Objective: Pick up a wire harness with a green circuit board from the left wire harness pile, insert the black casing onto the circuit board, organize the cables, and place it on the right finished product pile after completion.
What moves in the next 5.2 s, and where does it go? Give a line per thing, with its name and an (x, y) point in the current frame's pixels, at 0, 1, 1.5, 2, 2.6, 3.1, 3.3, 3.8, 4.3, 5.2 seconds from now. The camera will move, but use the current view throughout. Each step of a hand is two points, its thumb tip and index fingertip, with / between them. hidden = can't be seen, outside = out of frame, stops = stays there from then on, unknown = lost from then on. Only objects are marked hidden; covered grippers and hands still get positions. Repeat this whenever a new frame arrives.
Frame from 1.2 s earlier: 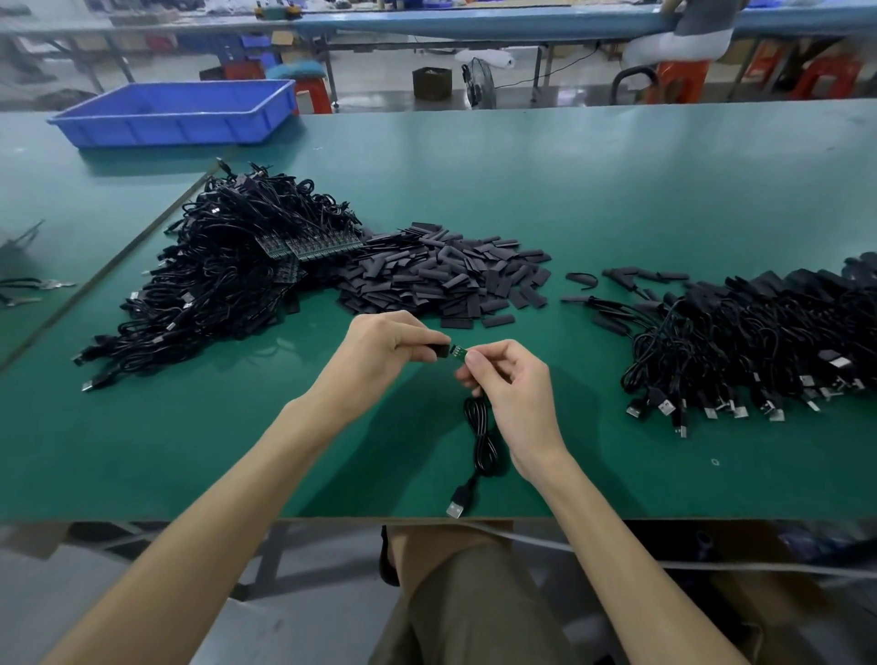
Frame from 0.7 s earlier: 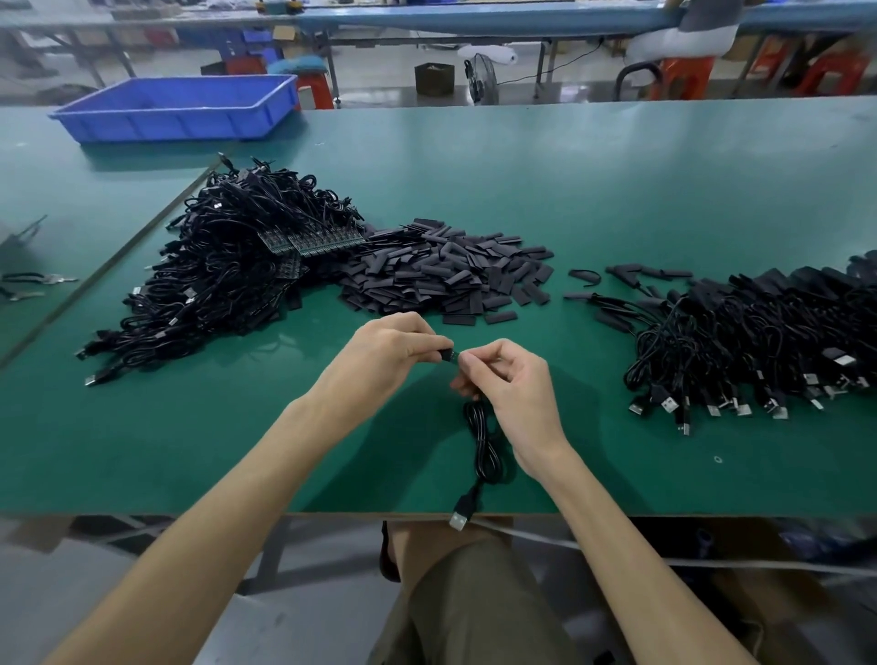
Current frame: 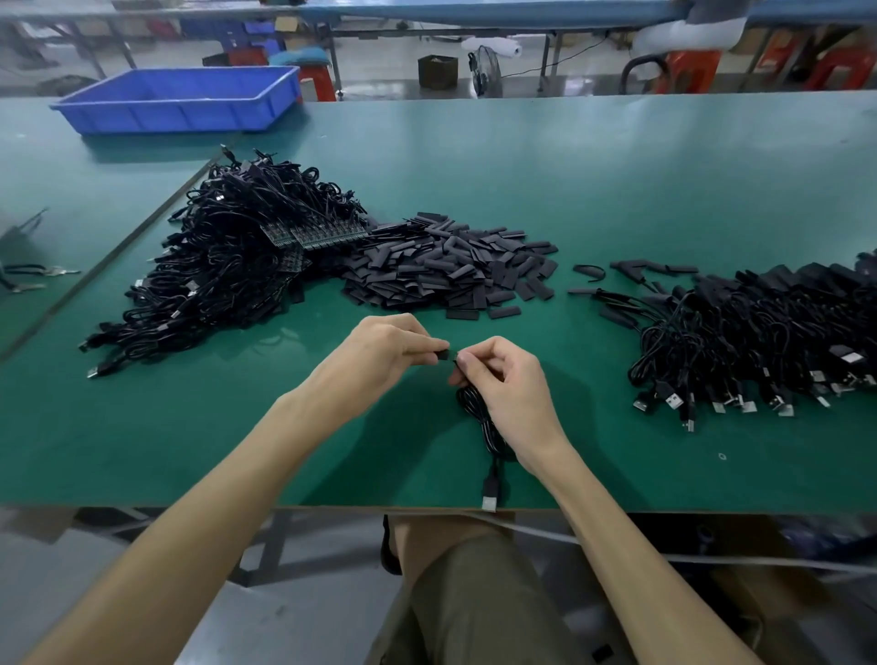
black sleeve casing: (440, 354) (427, 358) (434, 362) (437, 361) (431, 359) (430, 363) (429, 359) (426, 371) stops
left hand: (423, 354)/(445, 343) (433, 364)/(442, 345) (429, 367)/(439, 356) (431, 368)/(443, 357) (430, 367)/(428, 350) (437, 371)/(435, 359) (422, 359)/(424, 354) (417, 370)/(422, 367) (422, 370)/(423, 374) (424, 376)/(426, 377)
right hand: (464, 356)/(459, 367) (459, 358)/(451, 365) (455, 362)/(446, 367) (455, 362)/(450, 366) (456, 359)/(450, 363) (454, 365)/(451, 368) (438, 375)/(444, 368) (441, 383)/(444, 383) (439, 382)/(443, 385) (435, 390)/(439, 392)

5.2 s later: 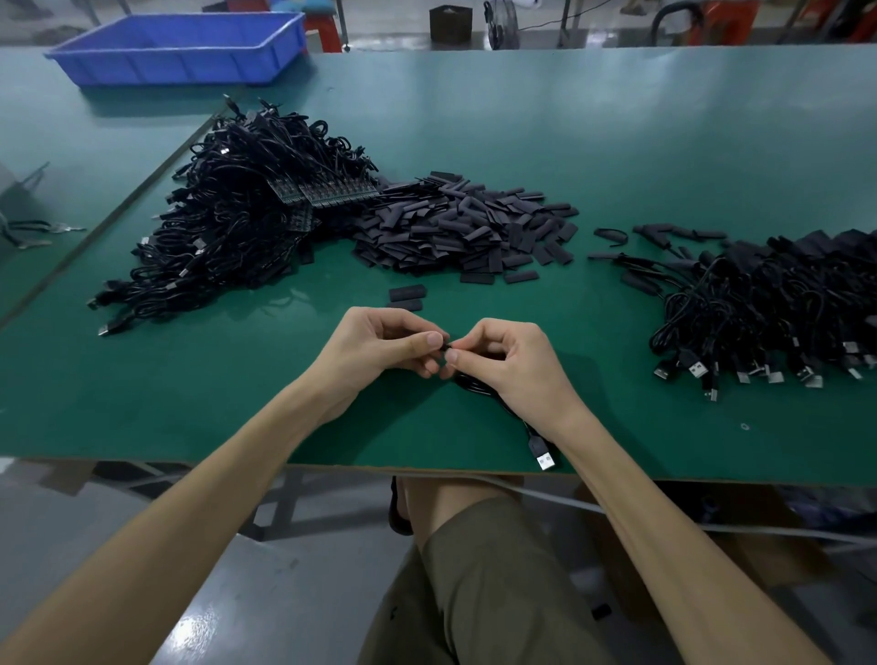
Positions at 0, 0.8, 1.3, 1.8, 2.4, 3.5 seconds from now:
black bundled USB cable with green circuit board: (484, 388) (480, 389) (479, 390) (478, 388) (479, 379) (620, 241)
black sleeve casing: (440, 343) (423, 341) (424, 339) (433, 338) (437, 332) (589, 154)
left hand: (438, 342)/(440, 343) (440, 351)/(440, 341) (438, 352)/(442, 341) (426, 328)/(441, 334) (424, 319)/(436, 329) (630, 242)/(604, 264)
right hand: (449, 356)/(453, 358) (449, 356)/(451, 357) (445, 359)/(449, 361) (446, 356)/(452, 358) (452, 346)/(458, 348) (524, 296)/(502, 302)

